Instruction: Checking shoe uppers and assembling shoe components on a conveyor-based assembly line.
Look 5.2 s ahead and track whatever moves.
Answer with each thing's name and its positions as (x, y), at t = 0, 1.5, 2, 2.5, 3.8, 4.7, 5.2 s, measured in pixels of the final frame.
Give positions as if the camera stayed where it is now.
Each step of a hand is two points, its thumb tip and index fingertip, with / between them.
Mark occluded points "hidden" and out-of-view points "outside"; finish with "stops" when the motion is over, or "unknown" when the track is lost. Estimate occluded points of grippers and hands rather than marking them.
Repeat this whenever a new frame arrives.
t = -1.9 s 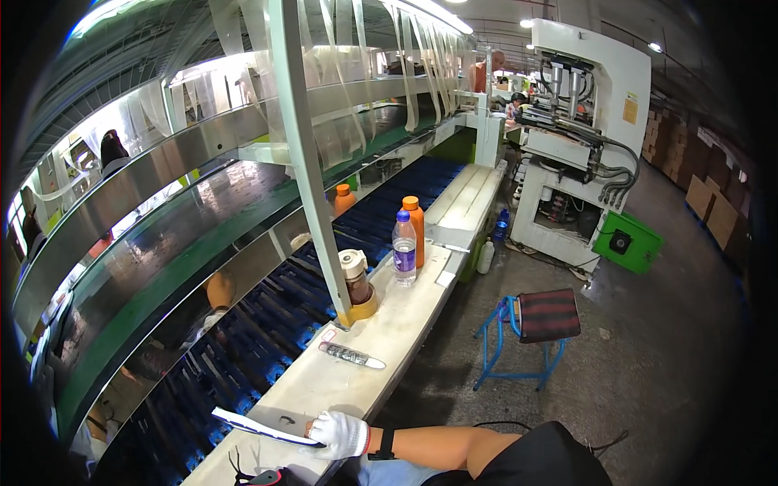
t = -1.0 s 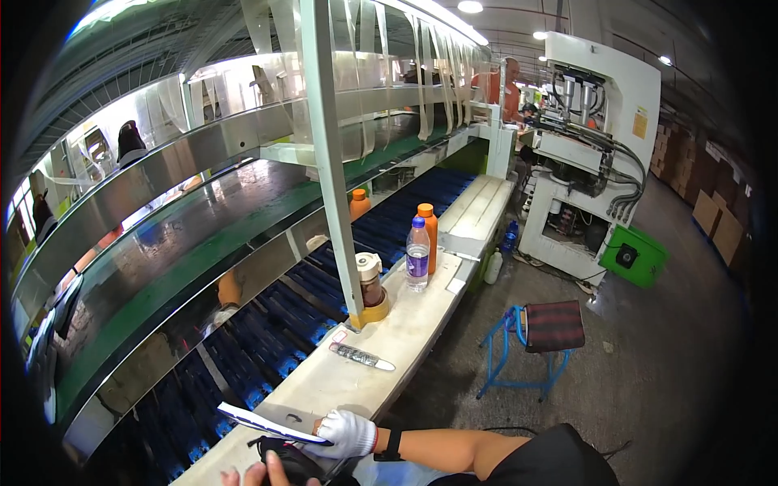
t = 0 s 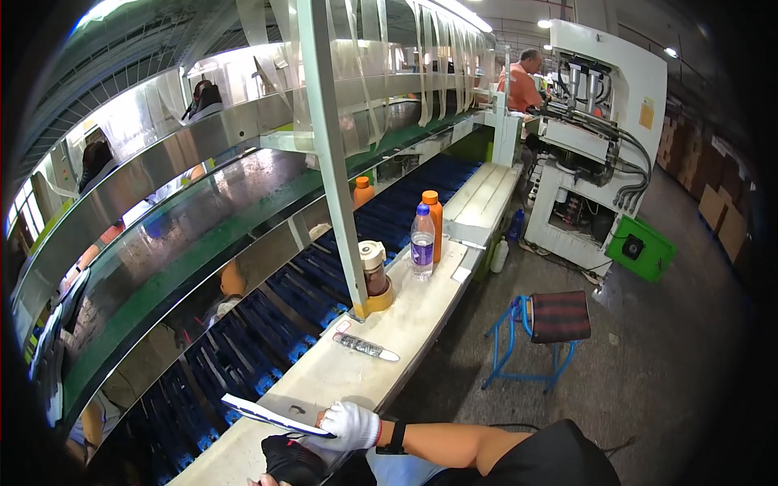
black shoe upper with red trim: (293, 462) (318, 419) (301, 404) (304, 406) (334, 411) (288, 401) (333, 412)
white and black shoe sole: (276, 418) (296, 353) (278, 383) (261, 409) (291, 391) (255, 412) (278, 405)
left hand: outside/(286, 481) (373, 394)/(333, 377) (319, 384)/(299, 369) (304, 391)/(287, 368) (370, 388)/(361, 365) (302, 374)/(276, 362) (365, 381)/(336, 373)
right hand: (311, 440)/(324, 429) (354, 373)/(357, 367) (327, 379)/(324, 374) (286, 394)/(274, 374) (367, 413)/(352, 408) (263, 392)/(252, 375) (318, 396)/(310, 377)

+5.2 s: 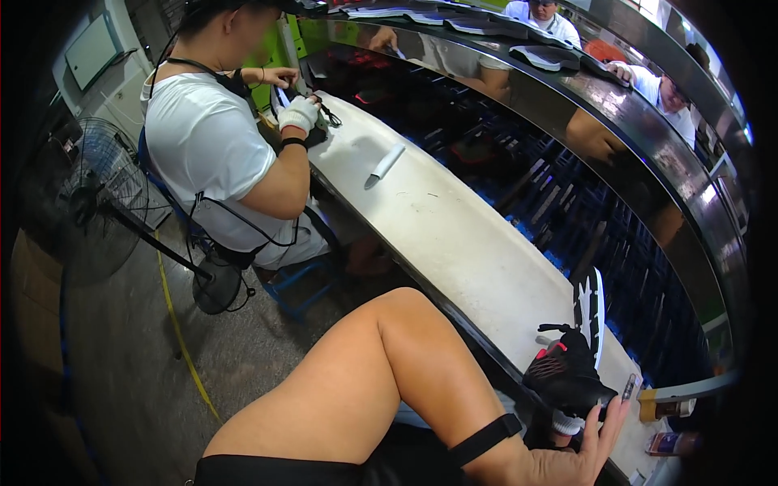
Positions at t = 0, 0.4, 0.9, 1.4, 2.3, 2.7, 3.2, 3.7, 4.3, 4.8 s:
black shoe upper with red trim: (566, 375) (578, 368) (577, 355) (584, 336) (573, 368) (555, 386) (546, 380) (497, 350) (462, 343) (564, 382)
white and black shoe sole: (591, 316) (604, 313) (621, 375) (627, 393) (543, 426) (528, 432) (517, 421) (458, 378) (433, 365) (541, 427)
left hand: (600, 415)/(618, 385) (601, 406)/(626, 369) (603, 403)/(615, 376) (586, 386)/(613, 374) (539, 398)/(529, 382) (524, 443)/(514, 405) (517, 421)/(501, 381) (452, 400)/(490, 328) (415, 380)/(433, 301) (517, 433)/(556, 400)
right hand: (608, 372)/(625, 359) (614, 387)/(634, 374) (611, 406)/(614, 402) (630, 418)/(645, 402) (556, 445)/(561, 426) (511, 440)/(549, 438) (505, 417)/(539, 413) (467, 402)/(492, 392) (454, 377)/(475, 375) (505, 445)/(591, 403)

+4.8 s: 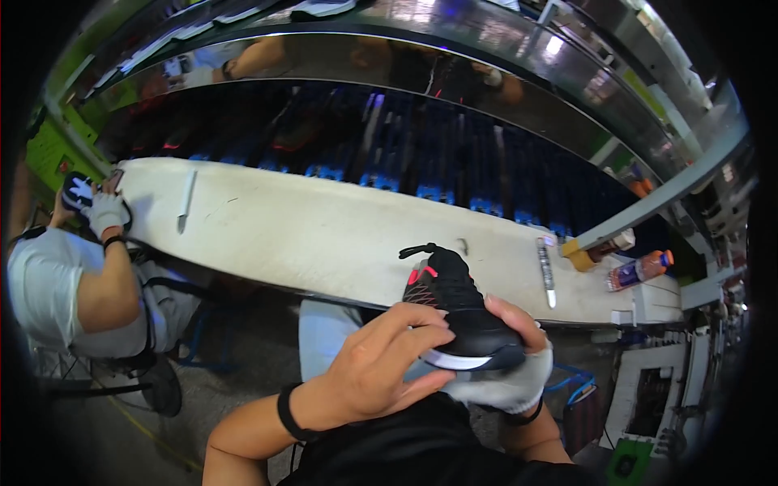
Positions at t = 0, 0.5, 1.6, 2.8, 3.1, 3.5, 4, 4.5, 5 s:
black shoe upper with red trim: (456, 310) (459, 307) (419, 309) (332, 243) (418, 266) (479, 303) (408, 285) (330, 324) (289, 325)
white and black shoe sole: (462, 361) (459, 365) (417, 356) (380, 235) (458, 262) (506, 297) (467, 282) (328, 385) (282, 377)
left hand: (446, 375)/(455, 335) (450, 372)/(446, 359) (349, 291)/(370, 265) (353, 266)/(350, 188) (418, 292)/(417, 225) (454, 303)/(460, 260) (432, 322)/(446, 281) (319, 425)/(313, 294) (283, 398)/(258, 326)
right hand: (444, 389)/(497, 316) (467, 395)/(511, 331) (467, 373)/(501, 322) (405, 222)/(399, 155) (513, 243)/(467, 170) (513, 303)/(520, 286) (461, 324)/(496, 330) (358, 350)/(373, 340) (320, 374)/(341, 355)

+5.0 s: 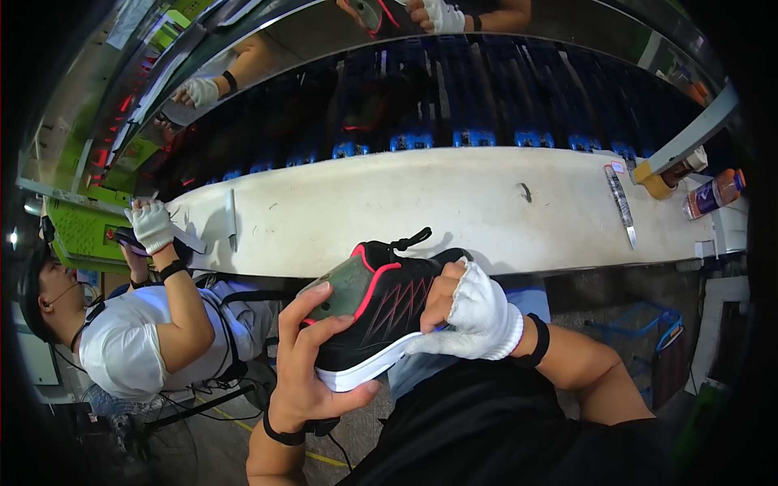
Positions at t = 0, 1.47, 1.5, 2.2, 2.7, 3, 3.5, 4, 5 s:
black shoe upper with red trim: (377, 310) (576, 281) (582, 275) hidden hidden hidden hidden hidden hidden
white and black shoe sole: (377, 362) (557, 321) (563, 313) hidden hidden hidden hidden hidden hidden
black shoe upper with red trim: (368, 109) (406, 110) (405, 117) (381, 215) (458, 267) (475, 277) (430, 287) (449, 293) (386, 298)
white and black shoe sole: outside outside outside outside outside outside (570, 246) (462, 348) (378, 353)
left hand: (379, 384)/(344, 320) (398, 109)/(379, 115) (398, 108)/(380, 119) (465, 219)/(460, 175) (456, 280)/(443, 240) (476, 289)/(477, 251) (412, 324)/(385, 299) (442, 373)/(404, 348) (401, 392)/(346, 283)
right hand: (414, 354)/(433, 332) (564, 332)/(618, 263) (580, 320)/(625, 253) unknown

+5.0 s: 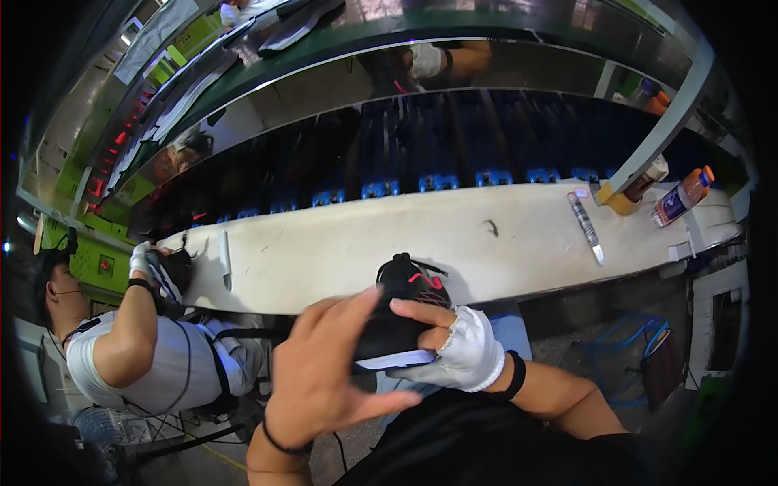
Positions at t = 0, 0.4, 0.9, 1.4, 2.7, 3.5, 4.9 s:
black shoe upper with red trim: (401, 313) (373, 316) (398, 317) (450, 308) (386, 318) (326, 279) (359, 320)
white and black shoe sole: (396, 361) (374, 352) (418, 351) (479, 354) (437, 338) (402, 236) (365, 381)
left hand: (420, 391)/(373, 298) (359, 376)/(328, 327) (395, 379)/(368, 334) (463, 351)/(439, 337) (353, 354)/(330, 321) (340, 307)/(312, 239) (372, 424)/(341, 312)
right hand: (402, 370)/(426, 348) (426, 342)/(445, 322) (452, 339)/(463, 304) (467, 391)/(502, 309) (535, 237)/(500, 238) (408, 227)/(388, 177) (398, 358)/(409, 337)

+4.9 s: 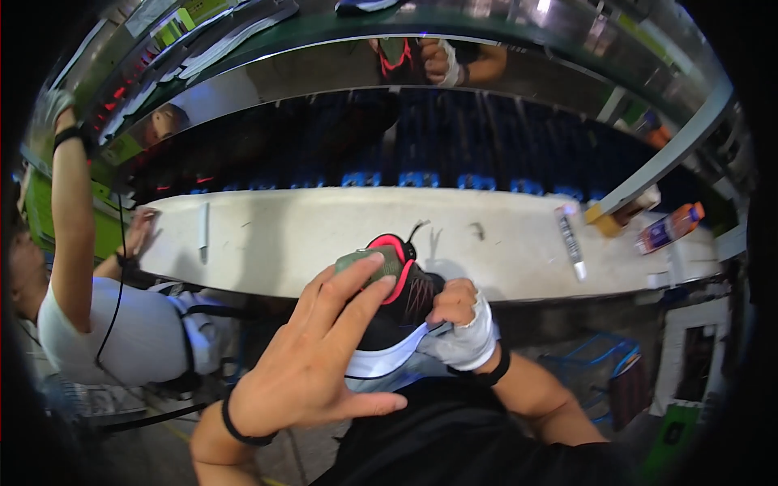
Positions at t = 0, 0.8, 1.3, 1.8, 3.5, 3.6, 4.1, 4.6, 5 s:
black shoe upper with red trim: (391, 295) (342, 315) (485, 303) (495, 286) hidden hidden hidden hidden hidden
white and black shoe sole: (387, 358) (336, 371) (478, 353) (487, 331) hidden hidden hidden hidden hidden
left hand: (398, 400)/(391, 280) (353, 372)/(334, 316) outside/(436, 465) outside/(420, 484) (371, 279)/(366, 254) (369, 278)/(365, 253) (361, 252)/(363, 230) (411, 128)/(407, 111) (386, 144)/(389, 118)
right hand: (410, 341)/(428, 319) (374, 344)/(382, 264) (514, 311)/(518, 276) (558, 354)/(589, 269) unknown

